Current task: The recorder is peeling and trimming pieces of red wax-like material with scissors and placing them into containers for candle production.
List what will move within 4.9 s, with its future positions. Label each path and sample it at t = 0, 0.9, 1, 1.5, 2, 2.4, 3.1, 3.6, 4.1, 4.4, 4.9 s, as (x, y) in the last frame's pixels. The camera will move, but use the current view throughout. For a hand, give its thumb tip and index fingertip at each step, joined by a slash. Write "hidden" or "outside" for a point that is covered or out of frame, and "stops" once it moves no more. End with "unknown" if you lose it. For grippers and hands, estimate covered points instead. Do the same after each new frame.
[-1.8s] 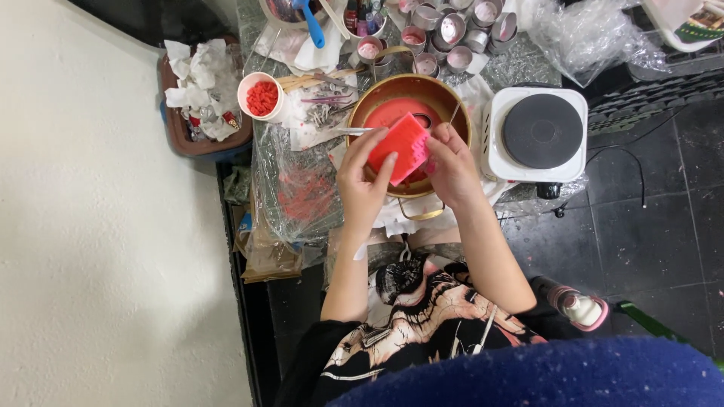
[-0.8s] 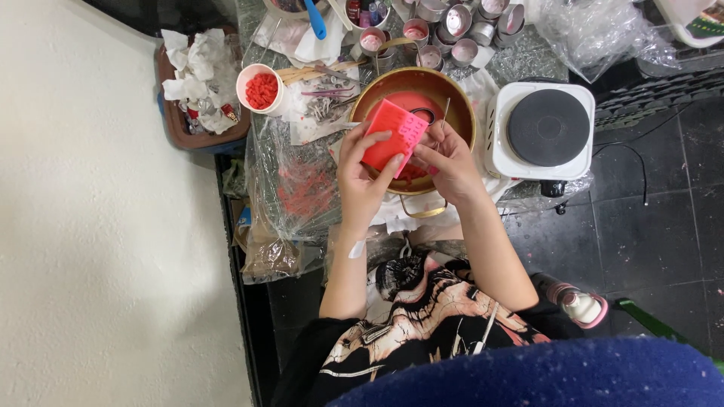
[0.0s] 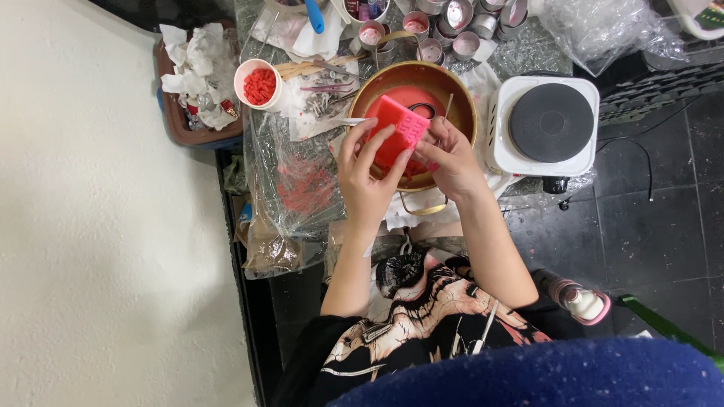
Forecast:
pink silicone alphabet mold: (400, 128) (414, 133) (414, 134) (409, 136) (407, 137) (404, 136) (406, 131) (407, 131) (415, 127) (416, 129) (411, 138)
red wax sheet: (393, 130) (410, 138) (409, 139) (405, 141) (402, 141) (400, 141) (401, 135) (403, 135) (408, 129) (408, 131) (404, 143)
left hand: (406, 152)/(391, 128) (399, 148)/(399, 147) (396, 147)/(397, 148) (391, 145)/(396, 140) (391, 147)/(395, 145) (389, 145)/(392, 147) (384, 146)/(386, 147) (385, 146)/(390, 139) (336, 149)/(333, 142) (326, 174)/(322, 170) (333, 158)/(327, 145)
right hand: (418, 145)/(439, 139) (413, 153)/(440, 144) (412, 152)/(440, 145) (411, 149)/(440, 144) (410, 152)/(439, 147) (410, 150)/(438, 145) (405, 150)/(434, 145) (412, 147)/(439, 143) (431, 141)/(448, 136) stops

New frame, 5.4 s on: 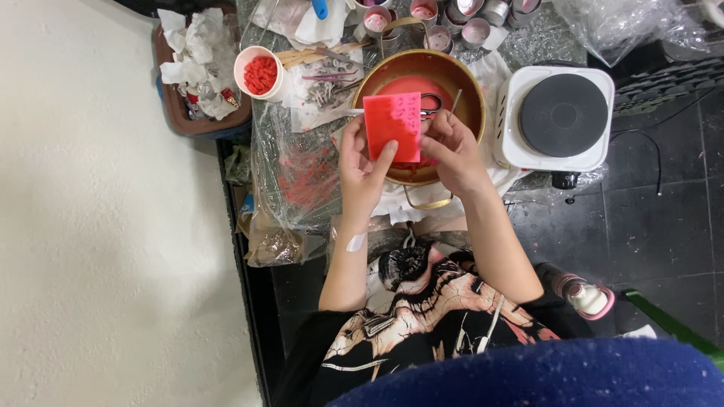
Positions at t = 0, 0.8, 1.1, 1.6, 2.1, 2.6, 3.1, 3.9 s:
pink silicone alphabet mold: (395, 125) (393, 134) (400, 134) (413, 125) (385, 120) (382, 119) (399, 120) (413, 118)
red wax sheet: (390, 132) (390, 141) (395, 139) (407, 129) (382, 127) (380, 126) (395, 124) (406, 129)
left hand: (392, 143)/(368, 114) (394, 149)/(378, 125) (399, 145)/(365, 112) (417, 152)/(401, 121) (398, 147)/(373, 127) (387, 143)/(369, 125) (397, 141)/(389, 123) (402, 149)/(400, 140)

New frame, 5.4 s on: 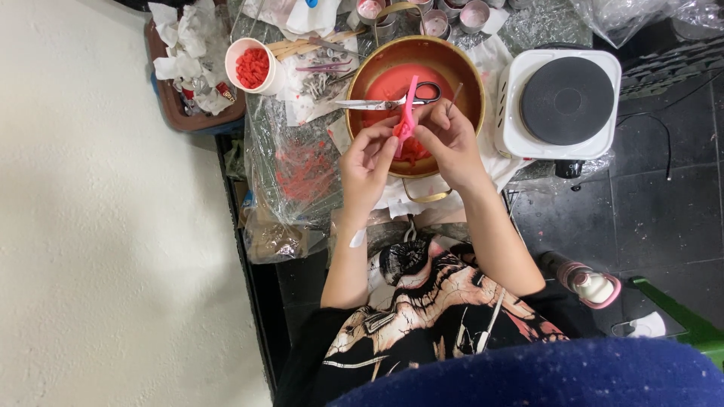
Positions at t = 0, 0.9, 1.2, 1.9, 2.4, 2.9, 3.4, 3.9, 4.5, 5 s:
red wax sheet: (403, 123) (400, 119) (399, 119) (400, 117) (393, 114) (390, 118) (390, 119) (390, 123) (383, 124) (376, 126)
thin metal pick tool: (455, 97) (454, 94) (455, 94) (461, 89) (457, 88) (455, 89) (461, 84) stops
left hand: (394, 140)/(394, 132) (400, 138)/(394, 127) (392, 137)/(393, 131) (394, 136)/(394, 131) (391, 132)/(391, 127) (388, 135)/(387, 129) (384, 132)/(387, 129) (381, 127)/(381, 112) (384, 134)/(381, 132) (382, 132)/(372, 125)
right hand: (415, 132)/(440, 128) (412, 130)/(437, 124) (412, 129)/(438, 123) (419, 125)/(440, 119) (407, 129)/(435, 119) (413, 126)/(435, 120) (417, 118)/(436, 114) (417, 121)/(436, 115) (416, 115)/(439, 114) (418, 113)/(439, 114)

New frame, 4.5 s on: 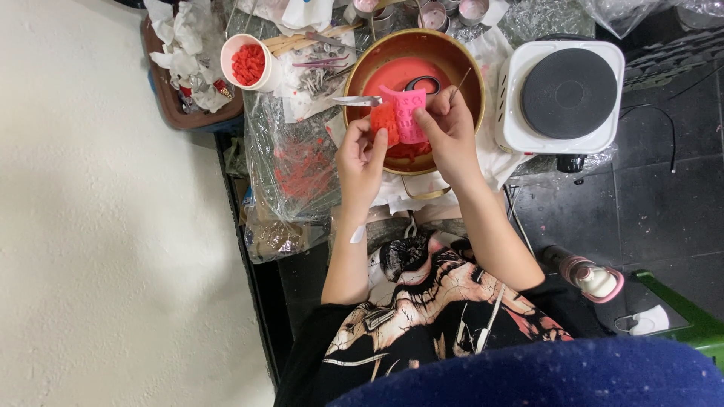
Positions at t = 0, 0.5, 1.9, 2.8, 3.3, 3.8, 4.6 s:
pink silicone alphabet mold: (408, 114) (410, 116) (412, 111) (412, 110) (420, 141) (414, 160) (414, 160)
red wax sheet: (384, 122) (376, 124) (364, 124) (354, 127) (352, 133) (370, 130) (368, 139)
thin metal pick tool: (463, 80) (462, 80) (477, 79) (479, 79) (464, 77) (434, 95) (439, 89)
left hand: (384, 132)/(381, 130) (383, 130)/(372, 123) (357, 129)/(353, 117) (344, 131)/(338, 119) (342, 138)/(338, 109) (360, 132)/(358, 116) (360, 136)/(360, 120)
right hand: (417, 113)/(440, 112) (419, 111)/(439, 111) (437, 101)/(455, 105) (438, 99)/(455, 104) (437, 103)/(453, 110) (403, 138)/(431, 125) (405, 132)/(434, 121)

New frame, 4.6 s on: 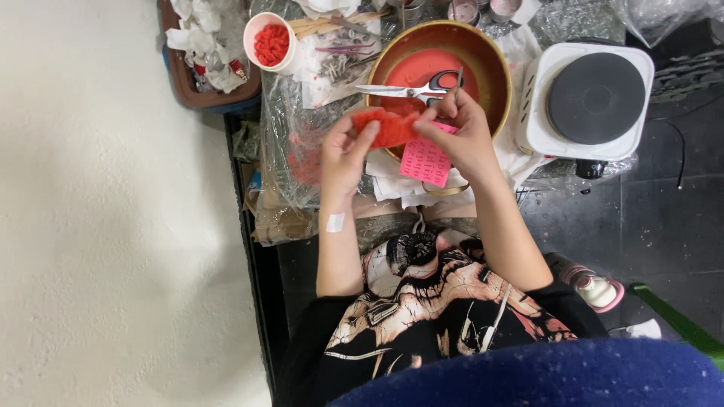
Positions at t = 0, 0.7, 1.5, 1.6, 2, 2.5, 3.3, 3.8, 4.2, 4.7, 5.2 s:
pink silicone alphabet mold: (429, 154) (436, 146) (451, 151) (447, 160) (448, 160) (447, 161) (451, 167) stops
red wax sheet: (386, 128) (316, 167) stops
thin metal pick tool: (459, 83) (481, 79) (488, 86) (469, 105) (471, 112) (466, 110) (467, 111) (465, 112) (464, 113) (462, 116) (459, 116)
small red wax piece: hidden hidden (386, 136) (405, 129) (430, 126) (431, 128) (432, 134) (434, 136) (430, 135) (426, 140) (431, 136)
left hand: (375, 126)/(376, 110) (330, 149)/(321, 130) (382, 140)/(383, 132) (403, 141)/(404, 132) (423, 135)/(422, 131) (424, 133)/(424, 129) (427, 135)/(423, 126) (406, 130)/(405, 130) (425, 139)/(422, 129) (426, 145)/(420, 134) (404, 128)/(402, 132)
right hand: (422, 124)/(451, 115) (444, 105)/(465, 110) (450, 116)/(473, 118) (437, 131)/(450, 124) (436, 133)/(437, 127) (438, 132)/(440, 128) (438, 136)/(442, 132) (439, 136)/(440, 133) (438, 137)/(438, 136) stops

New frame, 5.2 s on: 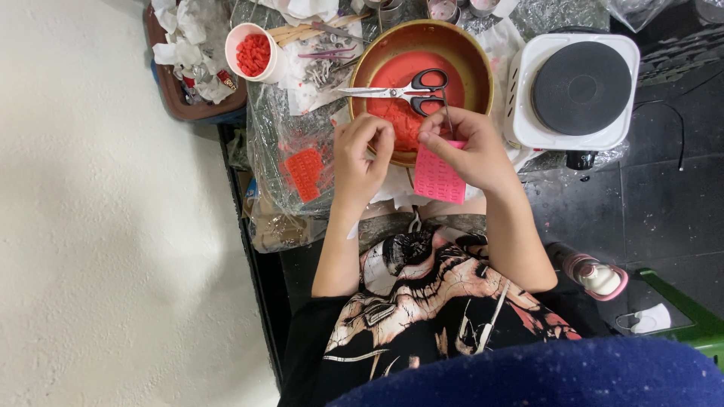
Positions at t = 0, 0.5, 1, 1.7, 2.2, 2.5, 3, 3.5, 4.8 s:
pink silicone alphabet mold: (441, 171) (442, 171) (440, 172) (439, 172) (446, 170) (457, 155) (430, 144) (427, 132) (424, 110)
thin metal pick tool: (447, 114) (448, 112) (444, 118) (441, 111) (440, 103) (474, 79) (483, 76) (487, 89) hidden
small red wax piece: (420, 136) (417, 136) (415, 137) (408, 136) (252, 55) hidden hidden hidden hidden
left hand: (392, 129)/(390, 133) (412, 143)/(408, 130) (411, 147)/(408, 131) (405, 144)/(401, 132) (253, 62)/(248, 56) (292, 77)/(286, 66) (408, 161)/(406, 144) (391, 146)/(399, 128) (402, 141)/(404, 128)
right hand: (424, 140)/(426, 138) (431, 128)/(425, 134) (422, 140)/(421, 137) (430, 128)/(431, 136) (440, 116)/(434, 133) (463, 98)/(457, 108) (466, 93)/(459, 103) (457, 105)/(476, 109) (417, 137)/(423, 129)

